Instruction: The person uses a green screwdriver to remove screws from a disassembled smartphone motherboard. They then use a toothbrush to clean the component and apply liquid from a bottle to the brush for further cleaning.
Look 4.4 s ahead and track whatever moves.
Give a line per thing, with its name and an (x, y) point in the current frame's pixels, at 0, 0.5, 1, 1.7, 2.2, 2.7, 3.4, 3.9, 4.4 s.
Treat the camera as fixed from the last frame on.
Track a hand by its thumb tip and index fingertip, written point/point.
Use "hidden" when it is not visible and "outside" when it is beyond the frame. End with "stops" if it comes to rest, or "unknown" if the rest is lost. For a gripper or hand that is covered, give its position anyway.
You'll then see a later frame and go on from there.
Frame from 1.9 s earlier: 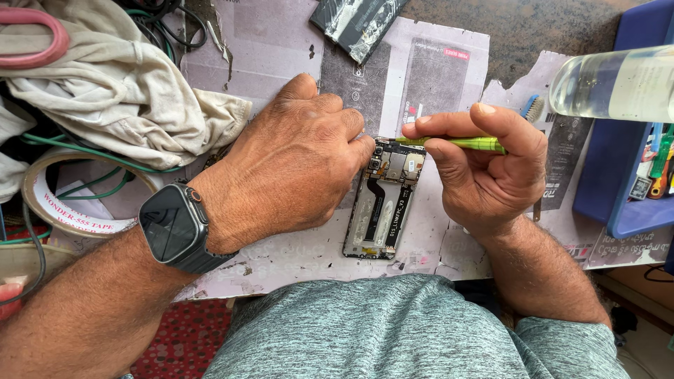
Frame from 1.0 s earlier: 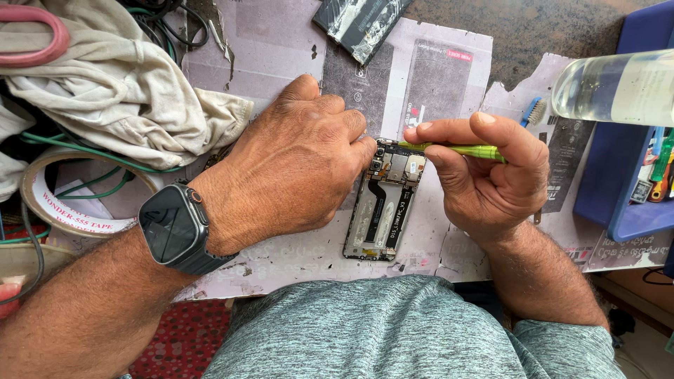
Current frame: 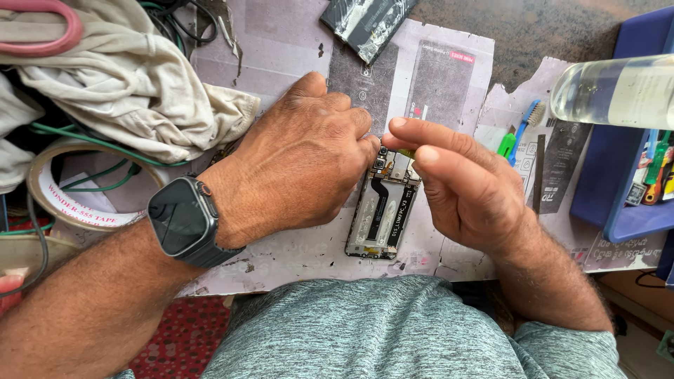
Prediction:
green screwdriver: (408, 153) (421, 153) (419, 152) (413, 150) (419, 151) (429, 146) (434, 141) (415, 147) (425, 145)
left hand: (360, 158)/(355, 156) (346, 161)/(347, 157) (347, 160)/(345, 159) (346, 162)/(344, 159) (343, 163)/(344, 158) (339, 176)/(341, 172) stops
right hand: (419, 165)/(427, 146) (415, 170)/(435, 132) (424, 159)/(430, 130) (417, 162)/(430, 131) (416, 165)/(436, 126) (414, 159)/(436, 117) (424, 153)/(445, 110) (424, 154)/(426, 125) (417, 155)/(431, 119)

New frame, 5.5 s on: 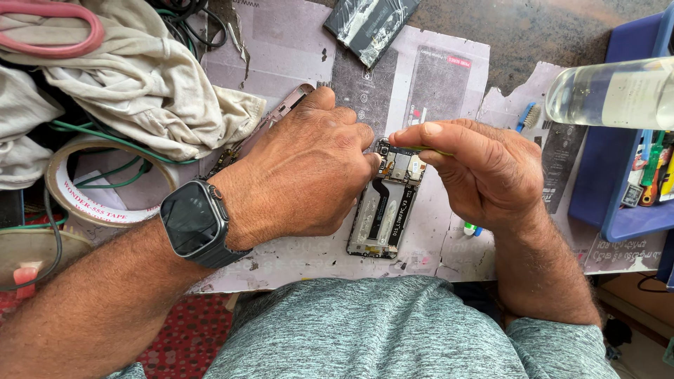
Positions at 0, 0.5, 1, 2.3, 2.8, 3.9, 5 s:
green screwdriver: (434, 151) (430, 141) (433, 145) (436, 144) (495, 175) (489, 173) (495, 188)
left hand: (345, 178)/(349, 175) (344, 181)/(341, 180) (344, 180)/(346, 177) (348, 194)/(344, 180) (348, 191)/(350, 169) (345, 195)/(361, 165) (363, 185)/(422, 73)
right hand: (421, 155)/(429, 127) (426, 153)/(441, 118) (419, 153)/(434, 119) (416, 158)/(437, 123) (501, 187)/(527, 156) (494, 181)/(520, 154) (504, 200)/(542, 165)

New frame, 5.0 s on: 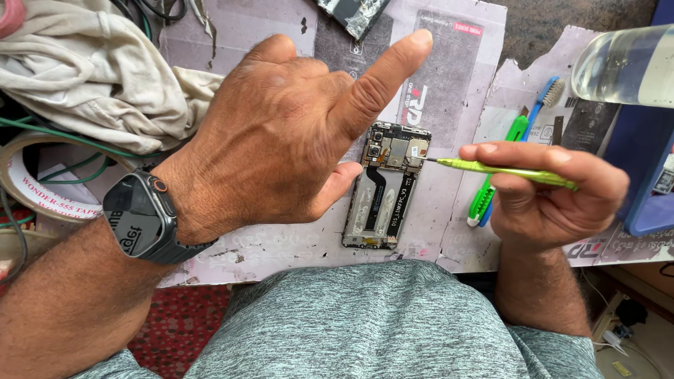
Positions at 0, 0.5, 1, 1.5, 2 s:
green screwdriver: (501, 172) (527, 171) (476, 155) (453, 150) (467, 151)
left hand: (351, 168)/(413, 34) (350, 146)/(376, 86) (261, 83)/outside (225, 50)/outside unknown
right hand: (511, 185)/(559, 146) (535, 169)/(600, 139) (459, 143)/(474, 127) (443, 143)/(451, 132) (437, 138)/(449, 134)

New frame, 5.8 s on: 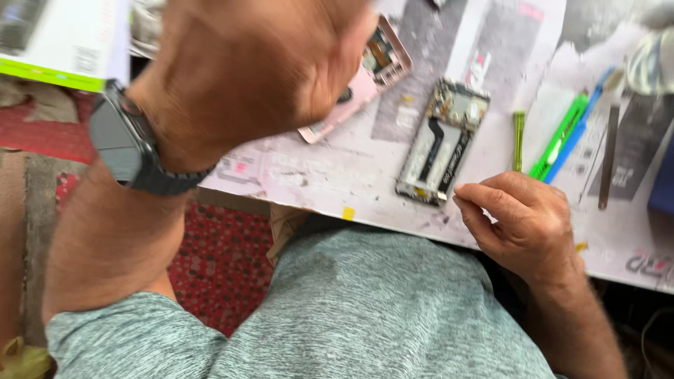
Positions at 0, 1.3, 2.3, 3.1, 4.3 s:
small circuit board: hidden (306, 87) (520, 110) (523, 55) (514, 87)
left hand: (329, 22)/(345, 17) (294, 129)/(285, 109) (523, 102)/(527, 96) (512, 53)/(511, 52) (504, 85)/(507, 77)
right hand: (459, 196)/(462, 190) (325, 74)/(312, 63) (521, 135)/(529, 111) (515, 132)/(529, 113) (525, 129)/(542, 109)

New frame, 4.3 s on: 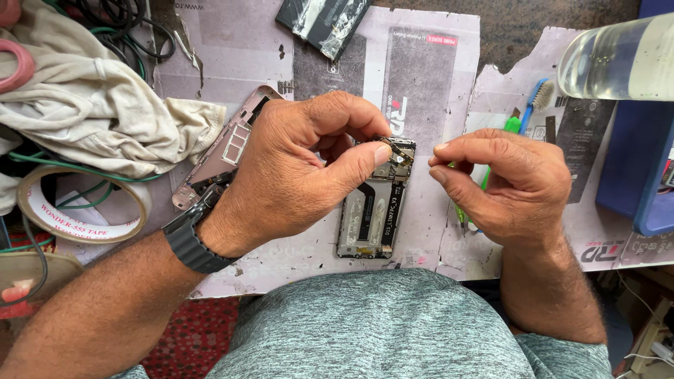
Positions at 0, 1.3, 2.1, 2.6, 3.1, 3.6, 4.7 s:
small circuit board: (396, 154) (402, 167) (403, 168) (408, 168) (421, 155) (419, 161) (415, 162)
left hand: (383, 155)/(386, 143) (392, 165)/(397, 153) (392, 166)/(398, 154) (394, 166)/(402, 155) (404, 152)/(411, 147) (403, 185)/(414, 153) (397, 177)/(412, 156)
right hand: (434, 170)/(444, 150) (414, 193)/(417, 161) (416, 186)/(419, 164) (415, 180)/(420, 164) (445, 174)/(464, 137) (431, 166)/(454, 160) (424, 172)/(448, 162)

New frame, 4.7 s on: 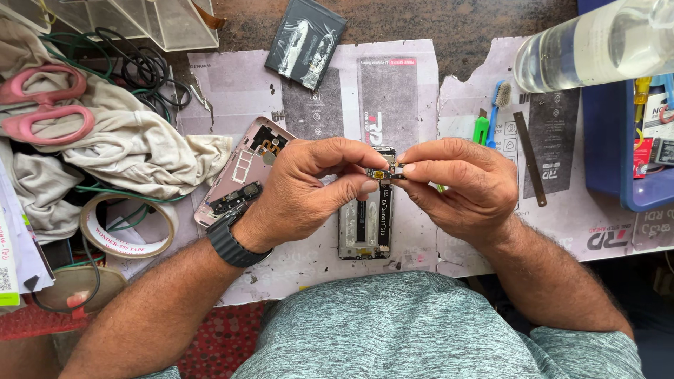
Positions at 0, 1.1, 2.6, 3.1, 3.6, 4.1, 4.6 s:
small circuit board: (385, 172) (384, 172) (383, 163) (383, 163) (368, 167) (383, 175) (379, 176)
left hand: (371, 185)/(382, 167) (371, 184)/(382, 167) (375, 177)/(379, 162) (380, 177)/(380, 162) (367, 172)/(366, 176) (372, 185)/(381, 168) (370, 174)/(379, 160)
right hand: (396, 179)/(411, 168) (393, 181)/(411, 169) (380, 181)/(406, 169) (384, 183)/(406, 168) (393, 191)/(399, 165) (388, 189)/(386, 158) (387, 186)/(389, 170)

